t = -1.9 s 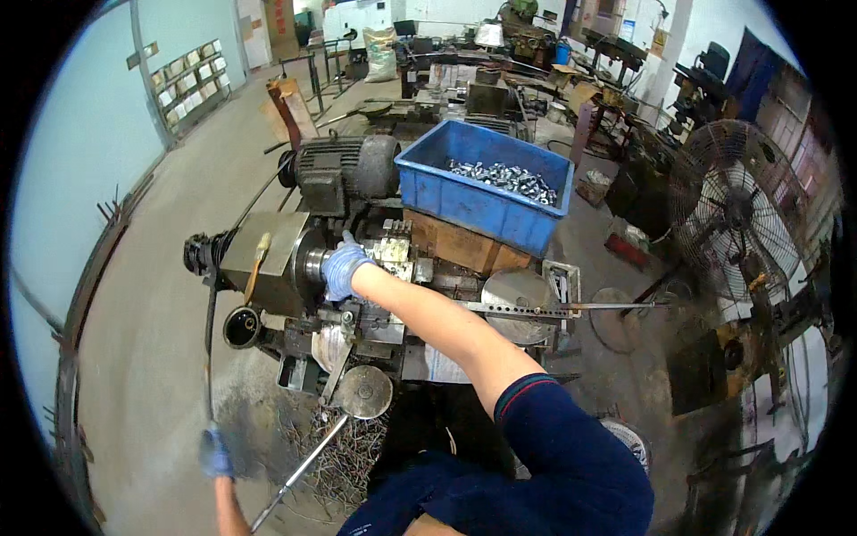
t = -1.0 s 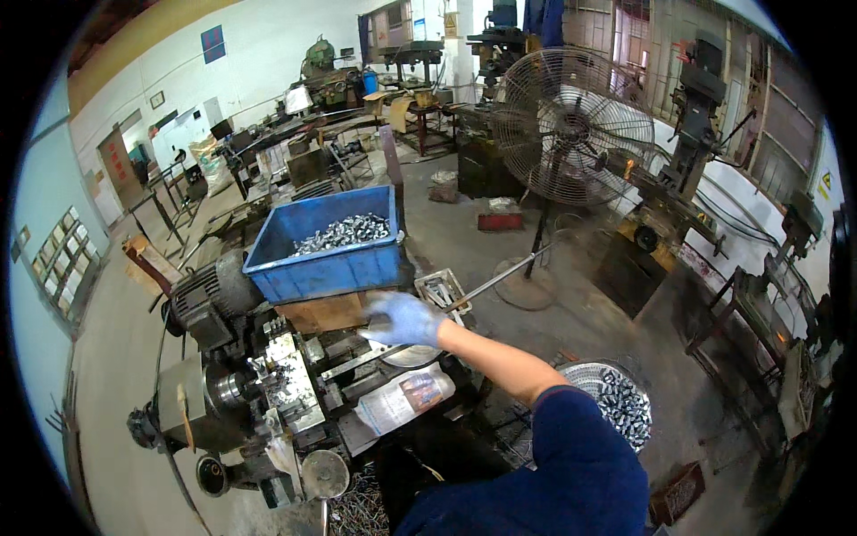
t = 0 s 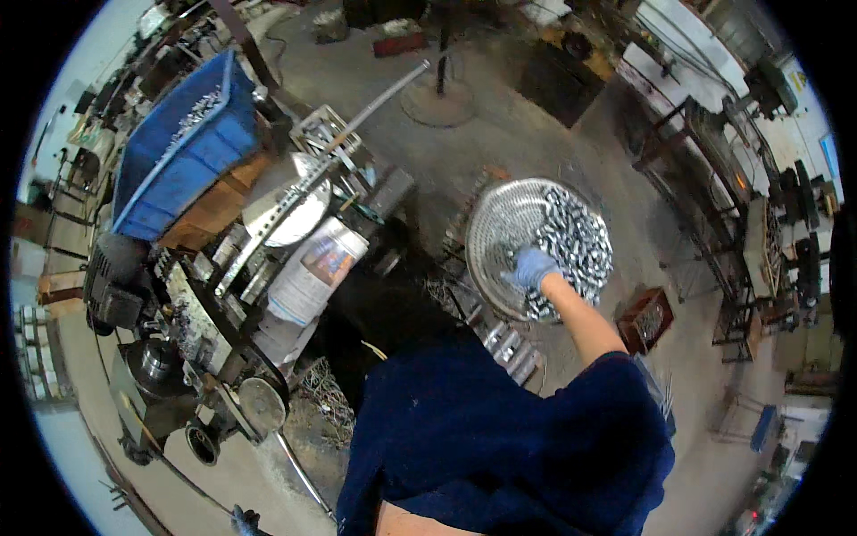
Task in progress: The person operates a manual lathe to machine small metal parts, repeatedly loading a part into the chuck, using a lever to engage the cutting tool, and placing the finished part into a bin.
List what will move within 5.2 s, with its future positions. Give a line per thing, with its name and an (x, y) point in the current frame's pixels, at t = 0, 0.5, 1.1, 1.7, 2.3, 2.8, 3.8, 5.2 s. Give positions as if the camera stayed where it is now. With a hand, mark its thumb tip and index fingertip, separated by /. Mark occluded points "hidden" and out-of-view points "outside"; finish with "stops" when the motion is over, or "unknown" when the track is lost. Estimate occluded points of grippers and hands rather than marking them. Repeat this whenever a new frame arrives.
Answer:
long curved chuck lever: (194, 485) (195, 486) (191, 475) (219, 506) (211, 506) (208, 511) (197, 526) (197, 526)
small metal part: hidden hidden (381, 204) (247, 277) (160, 340) stops
left hand: (236, 505)/(242, 510) (236, 498)/(243, 504) (244, 496)/(244, 496) (287, 523)/(291, 527) (269, 535)/(268, 535) (231, 511)/(228, 510) (295, 475)/(289, 466) (323, 446)/(325, 449)
right hand: (504, 274)/(520, 260) (487, 269)/(502, 255) (383, 223)/(386, 211) (190, 364)/(174, 339) (165, 365)/(167, 339) (178, 312)/(176, 297) (388, 126)/(390, 101) (364, 124)/(364, 96)

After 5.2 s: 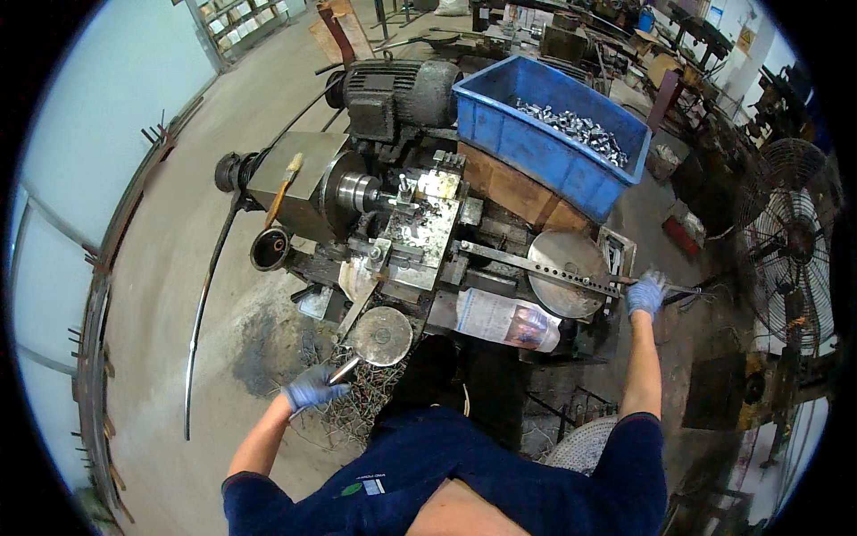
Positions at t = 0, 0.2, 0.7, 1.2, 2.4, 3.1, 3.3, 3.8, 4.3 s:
long curved chuck lever: (204, 297) (204, 297) (204, 297) (204, 297) (213, 290) (228, 275) (230, 274) (228, 276) (203, 316)
steel lever with small round hub: (335, 377) (321, 394) stops
left hand: (347, 391)/(340, 389) (319, 343)/(324, 344) (304, 301)/(298, 296) (315, 306)/(308, 304) (233, 326)/(229, 328) (224, 312)/(225, 313) (224, 305)/(220, 316) (220, 310)/(220, 315) (253, 327)/(242, 307)
right hand: (631, 283)/(651, 268) (602, 311)/(627, 294) (582, 378)/(593, 378) (578, 368)/(587, 367) (360, 225)/(373, 203) (624, 279)/(636, 273) (632, 408)/(640, 411) (551, 482)/(569, 479) (570, 419)/(580, 408)

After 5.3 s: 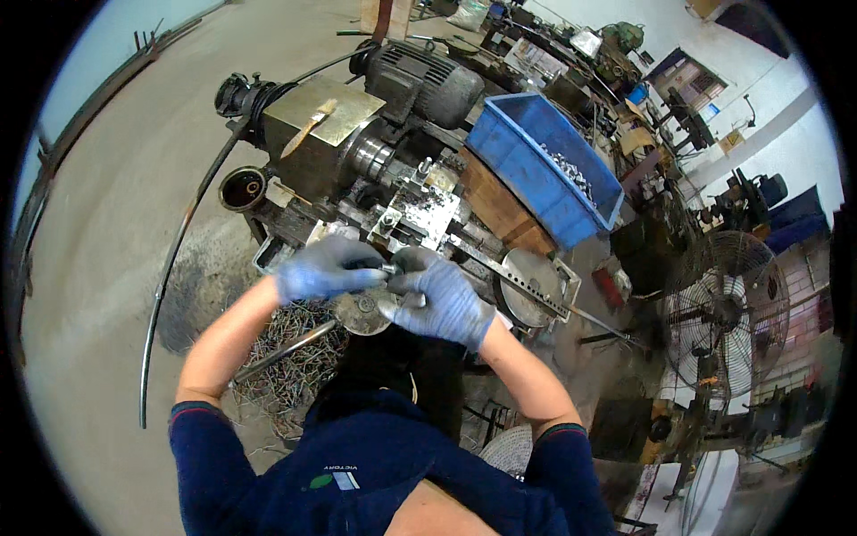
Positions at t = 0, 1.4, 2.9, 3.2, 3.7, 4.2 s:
long curved chuck lever: (177, 241) (162, 209) (170, 204) stops
steel lever with large disc: (605, 326) (605, 326) (600, 320) (603, 328) (569, 391) (564, 389)
small metal part: (388, 269) (397, 165) (389, 173) stops
left hand: (383, 276)/(378, 269) (141, 241)/(139, 242) (248, 266)/(245, 260) (264, 329)/(266, 314) (279, 351)/(276, 342) (274, 354)/(275, 344)
right hand: (388, 309)/(396, 288) (374, 180)/(389, 170) (572, 334)/(592, 321) (581, 329)/(595, 322) (551, 374)/(562, 380) (547, 373)/(561, 377)

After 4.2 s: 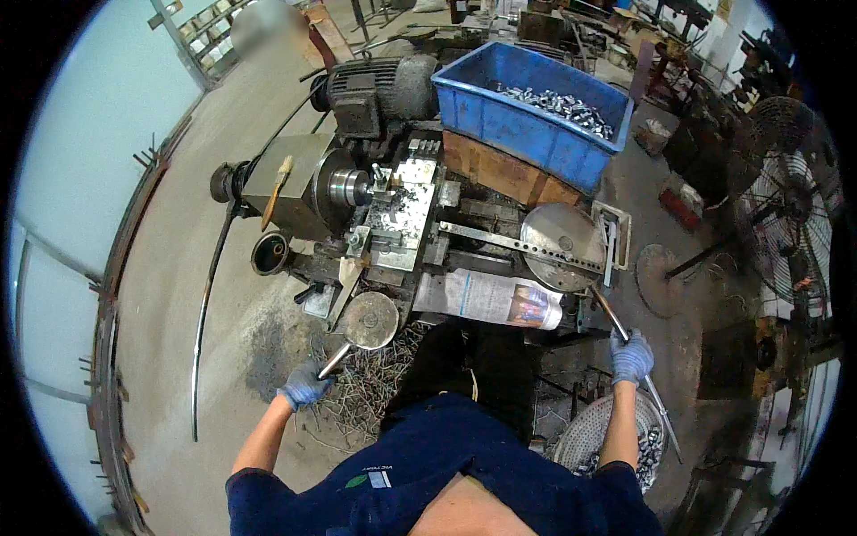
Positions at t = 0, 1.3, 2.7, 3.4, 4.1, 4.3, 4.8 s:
long curved chuck lever: (208, 295) (208, 295) (225, 277) (230, 258) (222, 263) stops
steel lever with large disc: (632, 351) (662, 272) stops
small metal part: (372, 189) (372, 189) (424, 156) hidden hidden hidden hidden
left hand: (328, 383)/(329, 374) (321, 297)/(315, 300) (237, 324)/(238, 324) (225, 303)/(222, 319) (221, 305)/(219, 319) stops
right hand: (615, 334)/(635, 334) (585, 347)/(598, 344) (411, 155)/(452, 160) (641, 410)/(647, 413) (587, 464)/(600, 463) (585, 468)/(600, 462) (576, 457)/(591, 455)

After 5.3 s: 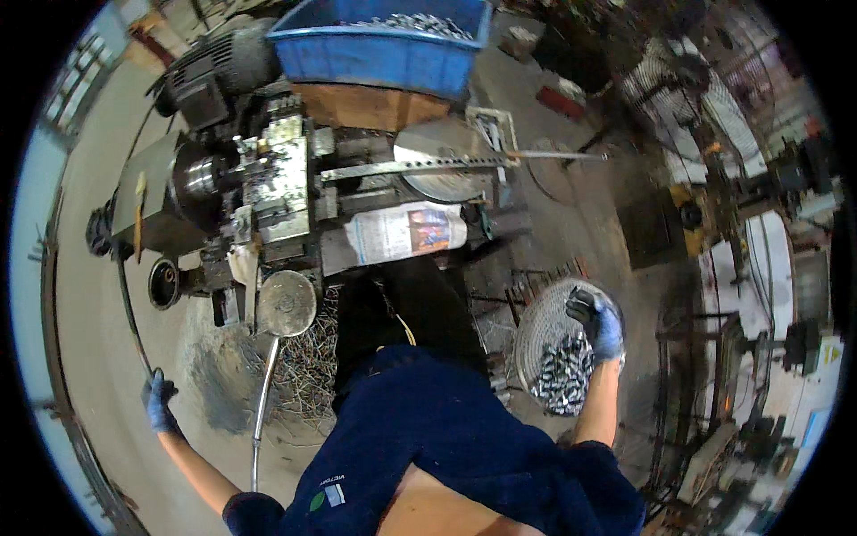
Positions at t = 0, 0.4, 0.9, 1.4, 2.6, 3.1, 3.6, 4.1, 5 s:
long curved chuck lever: (134, 328) (142, 347) (146, 357) (128, 355) (122, 351) stops
steel lever with small round hub: (264, 395) (264, 395) (264, 395) (264, 395) (264, 395) (269, 373) (268, 366) (273, 372) (266, 393)
steel lever with large disc: (556, 155) (556, 155) (556, 155) (556, 155) (563, 157) (577, 211) (566, 248) (559, 151) (550, 139)
small metal part: (577, 295) (364, 185) (287, 160) (235, 145) (243, 167) stops
left hand: (159, 373)/(161, 373) (175, 385)/(171, 382) (192, 412)/(187, 414) (163, 402)/(160, 400) (221, 338)/(217, 329) (285, 378)/(277, 376) (283, 370)/(278, 362) (286, 379)/(279, 377) (231, 310)/(224, 313)
right hand: (601, 299)/(583, 292) (364, 215)/(357, 201) (235, 201)/(244, 166) (206, 181)/(232, 160) (543, 174)/(557, 152) (556, 208)/(572, 206) (544, 243)/(563, 244) (546, 150)/(562, 136) (507, 247)/(519, 243)

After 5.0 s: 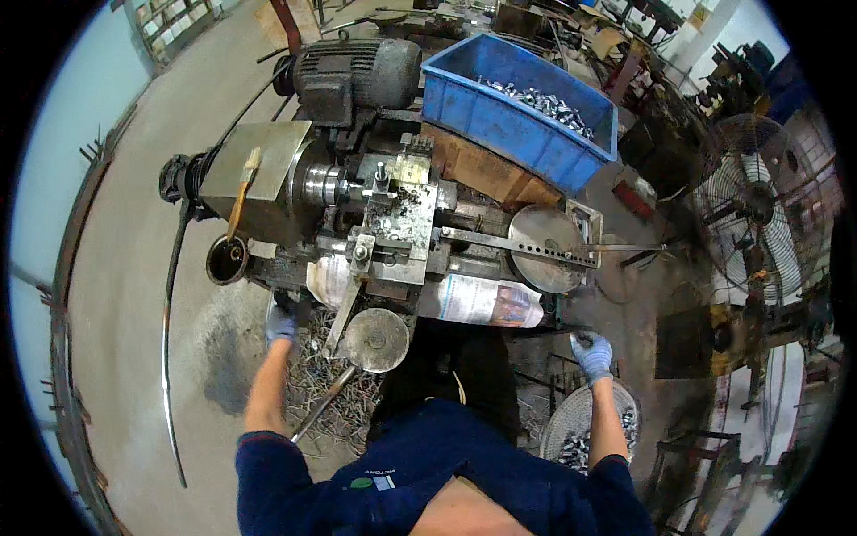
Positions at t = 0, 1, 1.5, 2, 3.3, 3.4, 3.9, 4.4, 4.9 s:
long curved chuck lever: (169, 308) (197, 308) (197, 283) (187, 277) (188, 349) (188, 349) (188, 349) (197, 320) (173, 309)
small metal part: (351, 189) (461, 123) (527, 93) hidden hidden hidden hidden hidden hidden
small metal part: hidden hidden hidden hidden (438, 316) (424, 313) (371, 230) (363, 198) (357, 172)
left hand: (288, 305)/(279, 305) (215, 355)/(206, 358) (209, 328)/(206, 329) (194, 326)/(192, 330) (414, 301)/(444, 303) (415, 303)/(435, 306) (251, 296)/(253, 287) (212, 368)/(204, 365) (164, 344)/(163, 341)
right hand: (571, 338)/(581, 337) (347, 218)/(351, 191) (514, 110)/(536, 107) (626, 341)/(633, 339) (440, 363)/(436, 336) (431, 369)/(428, 337) (353, 247)/(376, 218) (341, 207)/(358, 188) (339, 198)/(360, 182)

